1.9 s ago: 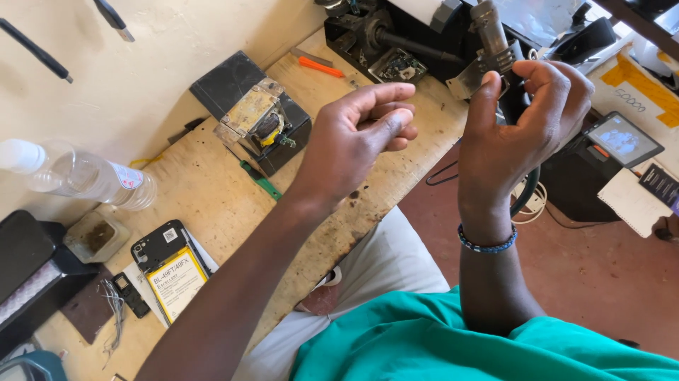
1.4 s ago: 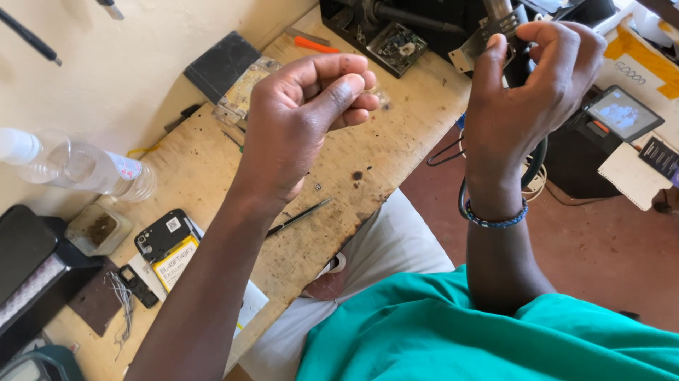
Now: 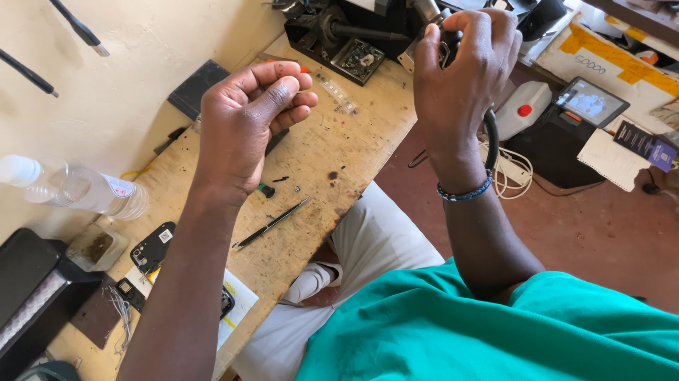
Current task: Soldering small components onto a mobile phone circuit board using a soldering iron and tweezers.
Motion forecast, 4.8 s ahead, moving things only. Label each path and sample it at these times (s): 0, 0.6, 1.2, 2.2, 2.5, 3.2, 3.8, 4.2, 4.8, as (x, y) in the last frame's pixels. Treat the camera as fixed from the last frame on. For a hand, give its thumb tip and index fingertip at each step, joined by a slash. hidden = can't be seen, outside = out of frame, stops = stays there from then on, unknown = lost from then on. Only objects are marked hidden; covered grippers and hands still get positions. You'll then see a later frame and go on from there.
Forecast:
small metal transformer with yellow tape: (224, 114) (224, 114) (222, 110) (203, 96) (182, 88) (183, 70) stops
small green circuit board: (241, 116) (241, 116) (241, 116) (241, 116) (241, 116) (222, 105) (102, 88) (88, 101) (104, 127)
left hand: (294, 82)/(299, 72) (180, 44)/(187, 33) (213, 137)/(176, 100) (211, 116)/(186, 90) (194, 106)/(158, 80) (196, 88)/(145, 55) (106, 89)/(126, 95) (79, 106)/(95, 104) (101, 131)/(116, 134)
right hand: (436, 29)/(448, 30) (266, 36)/(271, 41) (240, 72)/(226, 65) (224, 92)/(209, 78) (230, 93)/(221, 90) (236, 109)/(231, 101) (126, 79)/(134, 81) (135, 104)/(112, 80) (140, 131)/(122, 113)

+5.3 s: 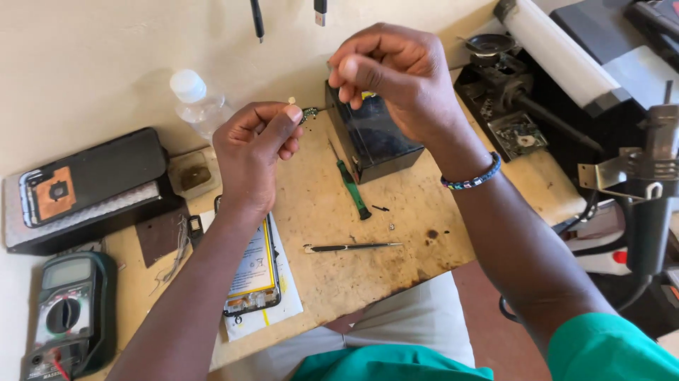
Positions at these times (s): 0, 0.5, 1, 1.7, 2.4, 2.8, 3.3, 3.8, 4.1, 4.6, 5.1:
small green circuit board: (308, 113) (315, 119) (332, 131) (403, 137) (454, 129) (468, 119) (497, 87) (506, 81) (506, 85) (507, 79) (507, 74)
black soldering iron: (560, 125) (560, 125) (560, 125) (560, 125) (559, 129) (557, 133) (559, 142) (556, 144) (551, 150) (550, 156) (569, 151)
left hand: (295, 109)/(295, 116) (305, 117)/(307, 120) (318, 125)/(321, 127) (364, 125)/(367, 128) (418, 111)/(422, 113) (437, 107)/(438, 104) (476, 73)/(476, 88) (481, 70)/(484, 83) (482, 72)/(485, 84) (481, 67)/(483, 73) (481, 65)/(484, 72)
right hand: (343, 63)/(336, 63) outside/(416, 41) (533, 69)/(506, 82) (559, 99)/(539, 105) (573, 117)/(550, 119) (579, 127)/(558, 125) (581, 138)/(558, 137) (586, 149)/(578, 148) (577, 152)/(561, 149) (573, 147)/(553, 152) (605, 150)/(567, 145)

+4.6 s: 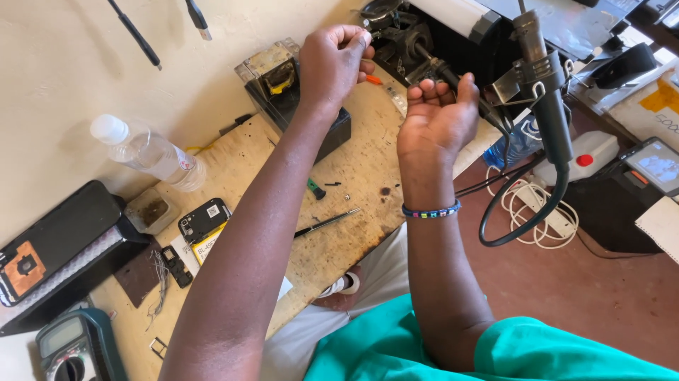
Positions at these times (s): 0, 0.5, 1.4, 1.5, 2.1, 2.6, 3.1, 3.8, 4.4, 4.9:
small green circuit board: (375, 36) (373, 33) (221, 118) (208, 135) (194, 147) (191, 149) (196, 147) stops
black soldering iron: (467, 92) (472, 81) hidden hidden (281, 81) (284, 98) (289, 96) (281, 106) stops
left hand: (366, 33)/(372, 37) (365, 31)/(372, 36) (209, 130)/(217, 122) (202, 146)/(205, 137) (195, 161)/(196, 149) (191, 161)/(198, 153) (193, 157)/(200, 154) (199, 158)/(202, 154) stops
right hand: (468, 77)/(455, 87) (479, 70)/(450, 77) (318, 5)/outside (288, 19)/outside (231, 101)/(246, 92) (239, 126)/(246, 105) (245, 120)/(256, 105) (242, 136)/(248, 117) stops

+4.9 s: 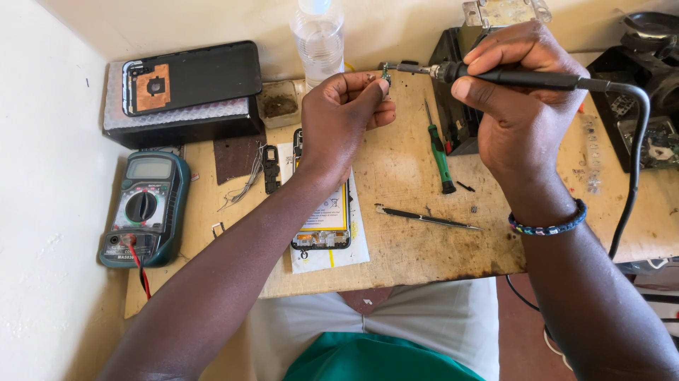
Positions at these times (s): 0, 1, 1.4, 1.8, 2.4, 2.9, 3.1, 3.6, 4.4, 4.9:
black soldering iron: (509, 77) (510, 78) (510, 78) (510, 65) (506, 61) (542, 46) (534, 51) (515, 60) (510, 64) (510, 64)
right hand: (451, 83)/(478, 73) (452, 86)/(478, 74) (453, 88)/(478, 74) (448, 80)/(471, 63) (458, 74)/(486, 44) (507, 26)/(526, 38) (493, 38)/(528, 41) (465, 50)/(491, 51) (460, 56)/(486, 57) (459, 58)/(486, 58)

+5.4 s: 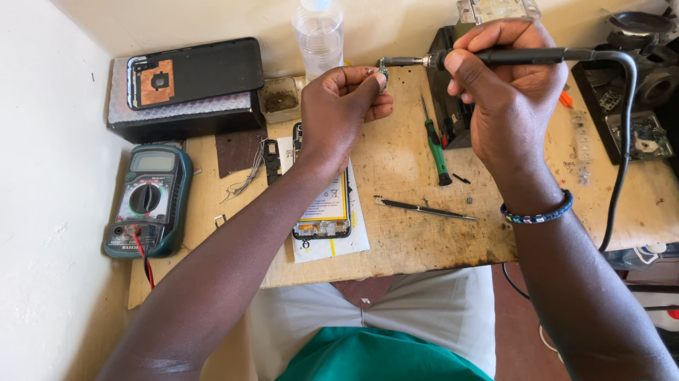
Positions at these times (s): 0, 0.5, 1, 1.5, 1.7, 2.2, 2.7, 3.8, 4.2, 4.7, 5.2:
black soldering iron: (499, 57) (498, 57) (498, 58) (497, 58) (497, 58) (499, 59) (504, 63) (499, 65) (498, 66) (504, 67) (511, 70)
right hand: (452, 52)/(477, 50) (451, 52)/(477, 51) (451, 52)/(475, 52) (450, 52)/(474, 52) (450, 53)/(472, 52) (454, 48)/(474, 52) (458, 53)/(483, 55) (449, 58)/(477, 59) (450, 58)/(478, 60) (456, 57)/(482, 60) (459, 59)/(486, 62)

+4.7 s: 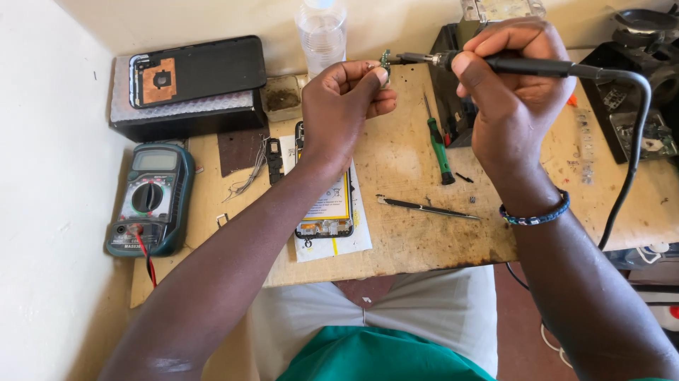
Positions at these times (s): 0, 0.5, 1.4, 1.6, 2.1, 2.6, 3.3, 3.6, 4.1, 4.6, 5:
small green circuit board: (385, 61) (387, 61) (395, 44) (404, 39) (413, 47) (391, 43) (386, 53) stops
black soldering iron: (509, 65) (517, 67) (531, 59) (530, 60) (531, 59) (535, 58) (520, 66) (517, 68) (513, 69) stops
left hand: (381, 73)/(383, 69) (381, 73)/(383, 69) (389, 66)/(389, 50) (397, 66)/(395, 55) (403, 72)/(401, 66) (387, 63)/(386, 59) (381, 69)/(381, 66) stops
right hand: (461, 54)/(487, 58) (464, 56)/(492, 59) (485, 43)/(514, 46) (483, 43)/(512, 46) (483, 43)/(510, 46) (492, 41)/(518, 45) (469, 55)/(497, 57) (464, 59)/(492, 59) (460, 59)/(488, 61) stops

